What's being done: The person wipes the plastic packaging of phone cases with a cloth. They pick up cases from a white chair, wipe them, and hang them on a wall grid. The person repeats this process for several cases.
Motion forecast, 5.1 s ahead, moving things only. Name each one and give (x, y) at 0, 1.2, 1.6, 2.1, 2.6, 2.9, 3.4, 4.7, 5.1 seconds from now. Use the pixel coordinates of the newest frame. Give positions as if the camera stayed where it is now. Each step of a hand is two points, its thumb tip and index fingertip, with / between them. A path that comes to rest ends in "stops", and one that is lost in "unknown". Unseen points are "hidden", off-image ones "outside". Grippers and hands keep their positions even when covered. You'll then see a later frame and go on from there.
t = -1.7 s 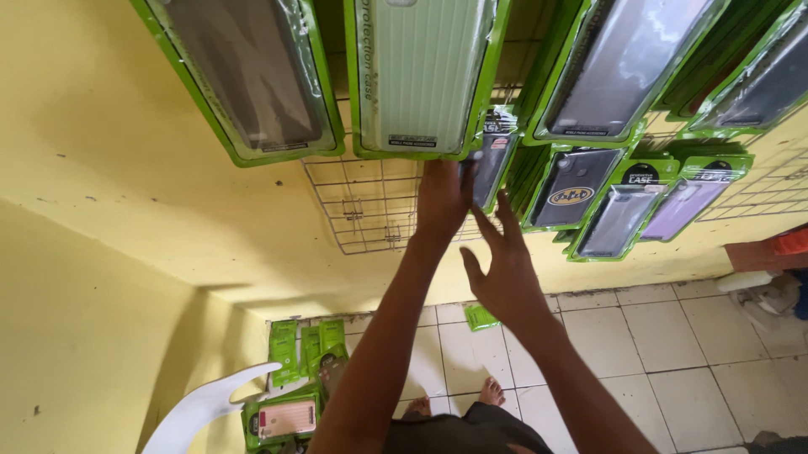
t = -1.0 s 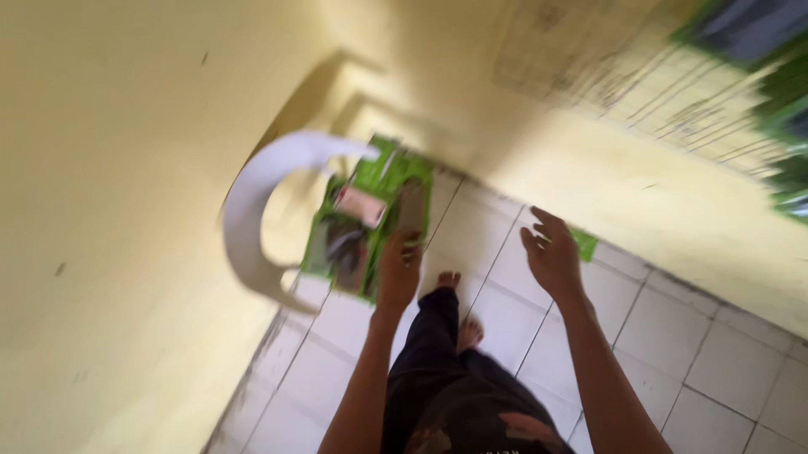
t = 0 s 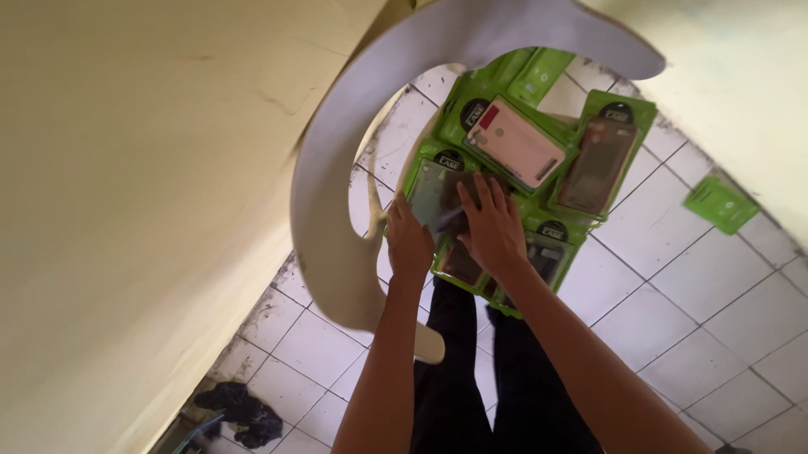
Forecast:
dark brown cloth: (465, 208) outside hidden hidden hidden hidden outside hidden hidden
packaged gray-green phone case: (432, 195) (549, 430) outside outside outside outside outside outside outside
left hand: (426, 229)/(399, 193) (491, 404)/(492, 318) outside outside outside outside outside outside outside
right hand: (465, 238)/(463, 187) outside outside outside outside outside outside outside outside

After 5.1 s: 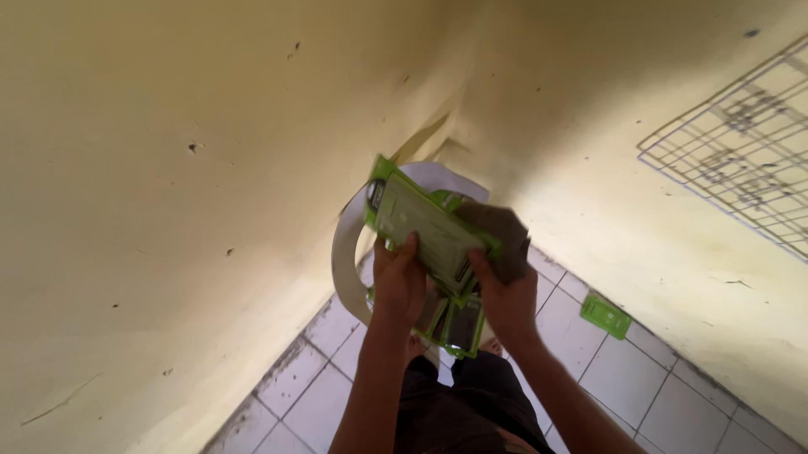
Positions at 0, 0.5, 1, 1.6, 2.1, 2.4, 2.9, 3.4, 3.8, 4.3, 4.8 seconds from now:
dark brown cloth: (500, 237) (442, 261) (412, 254) (417, 249) stops
packaged gray-green phone case: (427, 231) (377, 300) (387, 340) (504, 308) (646, 315) (738, 273) outside outside outside outside outside
left hand: (411, 233)/(401, 209) (362, 286)/(348, 274) (377, 311)/(369, 306) (521, 292)/(517, 280) (745, 320)/(748, 279) outside outside outside outside (692, 180)/(703, 145) (447, 331)/(438, 315)
right hand: (470, 257)/(476, 247) (443, 277)/(453, 278) (418, 270)/(430, 268) (589, 309)/(567, 302) (758, 346)/(770, 326) outside outside outside outside (757, 221)/(804, 184) (564, 308)/(568, 281)

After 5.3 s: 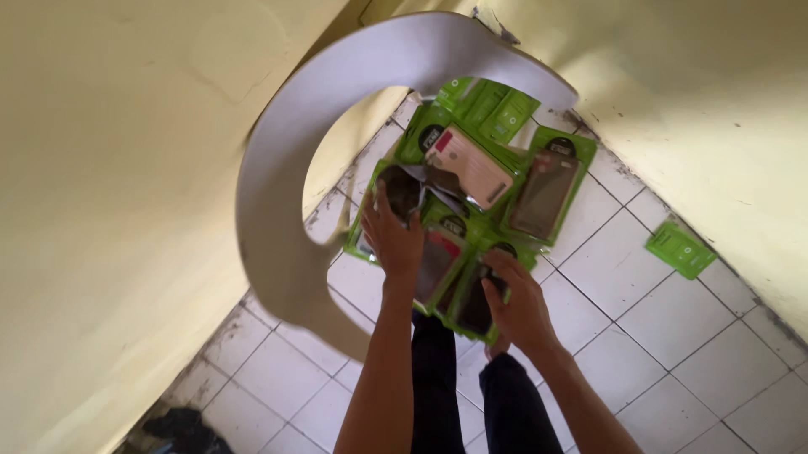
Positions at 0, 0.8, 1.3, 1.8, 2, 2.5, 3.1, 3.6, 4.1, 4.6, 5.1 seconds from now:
dark brown cloth: (414, 189) (534, 299) (575, 364) outside outside outside hidden hidden outside outside hidden
packaged red-edged phone case: (437, 261) (437, 261) (449, 258) (485, 362) outside outside outside outside outside hidden hidden
left hand: (417, 214)/(380, 184) (481, 318)/(460, 281) (457, 274)/(420, 238) (482, 369)/(477, 309) (587, 441)/(599, 404) outside outside outside unknown
right hand: (485, 282)/(486, 258) (579, 295)/(548, 275) (625, 365)/(577, 351) outside/(650, 394) outside outside unknown

